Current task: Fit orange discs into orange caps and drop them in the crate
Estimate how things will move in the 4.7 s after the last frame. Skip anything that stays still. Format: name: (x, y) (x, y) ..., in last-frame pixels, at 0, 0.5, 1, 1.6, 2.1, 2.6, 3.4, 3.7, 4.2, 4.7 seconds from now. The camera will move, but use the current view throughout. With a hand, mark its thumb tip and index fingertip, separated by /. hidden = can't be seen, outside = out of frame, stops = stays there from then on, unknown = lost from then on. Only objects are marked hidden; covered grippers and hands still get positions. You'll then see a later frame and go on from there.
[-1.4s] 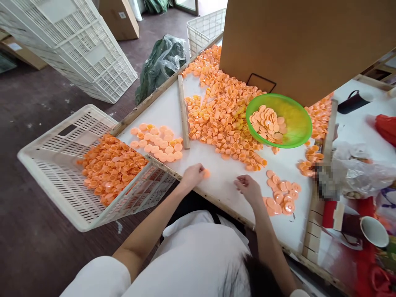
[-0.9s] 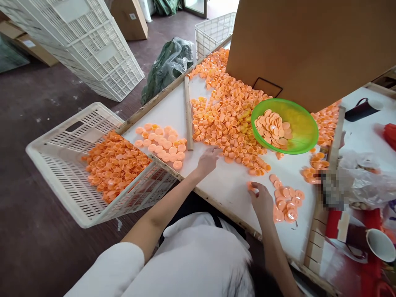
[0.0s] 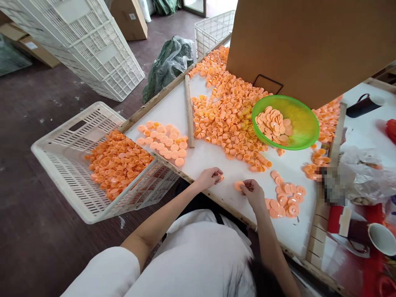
orange disc: (239, 186) (222, 178) (218, 176) (218, 177) (191, 163) hidden hidden hidden hidden hidden
orange cap: (221, 177) (216, 177) (217, 179) (217, 179) (191, 163) hidden hidden hidden hidden hidden
bunch of assembled orange caps: (164, 140) (164, 140) (164, 140) (164, 140) (164, 140) (161, 141) (143, 129) stops
bunch of open orange caps: hidden hidden hidden hidden hidden hidden hidden (218, 132) (229, 143) (248, 163)
left hand: (220, 177)/(223, 175) (215, 174)/(218, 175) (218, 176)/(217, 176) (218, 174)/(217, 177) (191, 160)/(191, 161) (195, 162)/(194, 148) (194, 140)/(187, 131) (200, 136)/(193, 127) (225, 140)/(218, 130) (225, 160)/(226, 153)
right hand: (240, 184)/(243, 184) (224, 177)/(226, 177) (218, 176)/(222, 177) (218, 180)/(222, 177) (246, 178)/(248, 178) (276, 183)/(280, 179) (274, 182)/(279, 181) (274, 182)/(278, 181) (280, 182)/(281, 180) (277, 183)/(275, 182)

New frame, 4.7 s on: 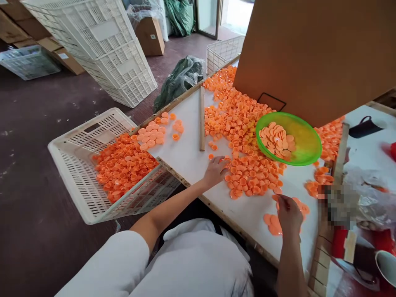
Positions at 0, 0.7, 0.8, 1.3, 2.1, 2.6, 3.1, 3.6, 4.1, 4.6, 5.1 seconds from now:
orange disc: (275, 197) (252, 188) (250, 190) (234, 198) (233, 196) (219, 190) (220, 185) (220, 187) (185, 151) stops
orange cap: hidden hidden hidden (232, 180) (217, 199) (215, 189) (219, 189) (220, 188) (185, 151) stops
orange disc: hidden hidden hidden hidden hidden hidden hidden hidden (238, 191) (245, 196) (246, 198)
left hand: (228, 170)/(229, 163) (233, 197)/(236, 193) (234, 198)/(236, 196) (230, 185)/(232, 179) (221, 200)/(224, 188) (220, 190)/(219, 188) (222, 195)/(221, 193) (220, 195)/(220, 193) (227, 183)/(233, 181) (232, 184)/(233, 182) (236, 186)/(236, 179)
right hand: (279, 198)/(277, 197) (256, 189)/(254, 188) (254, 192)/(252, 192) (237, 198)/(235, 199) (242, 193)/(242, 193) (226, 193)/(227, 196) (223, 193)/(226, 196) (220, 195)/(225, 196) (238, 194)/(241, 191) (247, 197)/(246, 195) (249, 198)/(247, 197)

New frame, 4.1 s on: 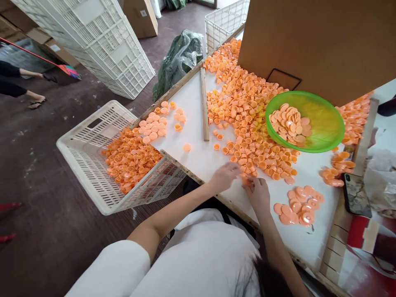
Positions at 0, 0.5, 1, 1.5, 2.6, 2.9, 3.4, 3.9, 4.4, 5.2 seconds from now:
orange disc: (247, 181) (255, 187) (256, 189) (249, 187) (236, 186) (237, 186) (208, 161) (188, 146) stops
orange cap: hidden hidden (244, 172) (236, 183) (236, 189) (237, 189) (208, 161) (188, 146) stops
orange disc: hidden hidden hidden hidden hidden hidden hidden (278, 205) (251, 185) (237, 182)
orange cap: hidden hidden hidden hidden hidden hidden hidden (236, 160) (237, 182) (236, 185)
left hand: (235, 174)/(241, 172) (241, 175)/(241, 172) (245, 177)/(245, 170) (242, 188)/(236, 182) (239, 187)/(235, 185) (238, 188)/(234, 184) (207, 161)/(206, 157) (236, 164)/(239, 160) (240, 187)/(241, 183) (237, 184)/(235, 183)
right hand: (247, 185)/(250, 181) (257, 187)/(255, 186) (259, 189)/(257, 188) (253, 186)/(253, 186) (237, 183)/(239, 186) (238, 186)/(239, 187) (268, 198)/(271, 194) (277, 202)/(278, 199) (255, 185)/(256, 186) (237, 183)/(241, 185)

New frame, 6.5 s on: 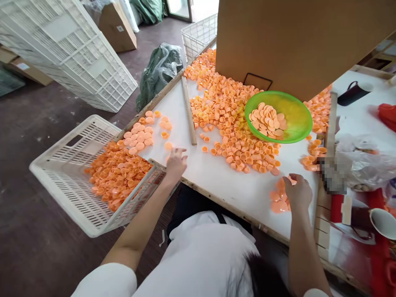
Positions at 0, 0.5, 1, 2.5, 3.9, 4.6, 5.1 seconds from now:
orange disc: (186, 166) (162, 156) stops
orange cap: (186, 167) (162, 156) stops
orange disc: hidden (282, 181) (259, 183) (227, 182) hidden hidden hidden
orange cap: (213, 152) (209, 161) (226, 183) (227, 183) hidden hidden hidden
orange disc: hidden hidden hidden hidden (265, 189) (230, 183) (230, 180)
left hand: (188, 157)/(188, 151) (213, 166)/(213, 159) (224, 178)/(225, 176) (225, 183)/(224, 181) (228, 186)/(235, 183) (230, 183)/(228, 183) (230, 181)/(228, 180)
right hand: (285, 178)/(289, 177) (281, 180)/(288, 178) (259, 179)/(259, 182) (226, 178)/(230, 182) (263, 188)/(267, 191) (230, 183)/(234, 185) (230, 184)/(234, 184)

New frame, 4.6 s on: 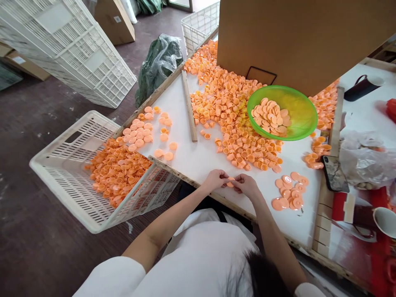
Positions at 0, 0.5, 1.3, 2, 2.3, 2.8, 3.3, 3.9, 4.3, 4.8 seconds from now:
orange disc: hidden hidden hidden hidden (286, 178) (240, 181) (227, 177) (226, 177) (227, 176) (186, 160)
orange cap: hidden hidden hidden (207, 135) (207, 146) (228, 176) (226, 178) (226, 179) (227, 179) (186, 160)
left hand: (231, 180)/(229, 180) (231, 178)/(229, 177) (229, 177)/(227, 177) (207, 141)/(211, 135) (210, 150)/(208, 151) (228, 180)/(229, 175) (225, 175)/(226, 175) (226, 177)/(224, 176) (227, 177)/(225, 176) (189, 157)/(189, 150)
right hand: (231, 180)/(235, 182) (231, 181)/(235, 181) (232, 176)/(235, 179) (282, 180)/(285, 176) (281, 178)/(288, 175) (237, 182)/(240, 175) (227, 180)/(227, 173) (225, 179)/(224, 174) (230, 175)/(229, 175) (269, 179)/(269, 175)

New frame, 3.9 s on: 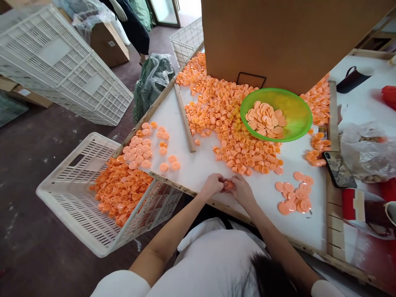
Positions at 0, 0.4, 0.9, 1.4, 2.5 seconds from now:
orange disc: (228, 185) (228, 184) (186, 172) (176, 174) (176, 174)
orange cap: (228, 186) (229, 186) (186, 172) (176, 174) (176, 174)
orange disc: hidden hidden hidden (282, 185) (264, 182)
orange cap: hidden hidden hidden (219, 156) (234, 187)
left hand: (228, 185)/(226, 184) (229, 184)/(226, 184) (189, 169)/(188, 162) (218, 160)/(219, 155) (232, 186)/(232, 183)
right hand: (227, 187)/(226, 181) (232, 182)/(231, 182) (271, 183)/(271, 178) (284, 186)/(286, 179) (263, 187)/(265, 179)

